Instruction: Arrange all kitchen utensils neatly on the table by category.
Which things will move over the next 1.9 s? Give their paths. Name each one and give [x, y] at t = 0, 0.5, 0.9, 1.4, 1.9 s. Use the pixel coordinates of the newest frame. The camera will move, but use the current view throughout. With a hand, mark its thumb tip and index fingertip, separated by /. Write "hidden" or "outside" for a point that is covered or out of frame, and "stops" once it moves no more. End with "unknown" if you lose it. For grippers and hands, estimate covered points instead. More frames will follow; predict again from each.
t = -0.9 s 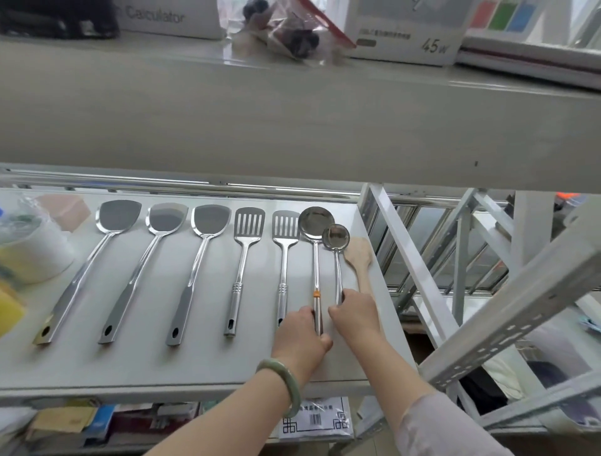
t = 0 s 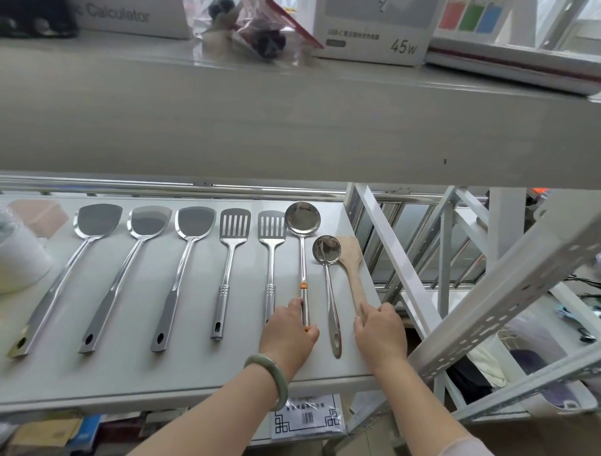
left hand: [314, 318]/[301, 294] [313, 316]/[301, 296] [318, 324]/[305, 300] [283, 299]/[276, 283] [277, 323]/[267, 299]
right hand: [359, 312]/[362, 302] [353, 314]/[361, 299] [339, 315]/[340, 300] [333, 317]/[339, 295] [308, 318]/[314, 294]

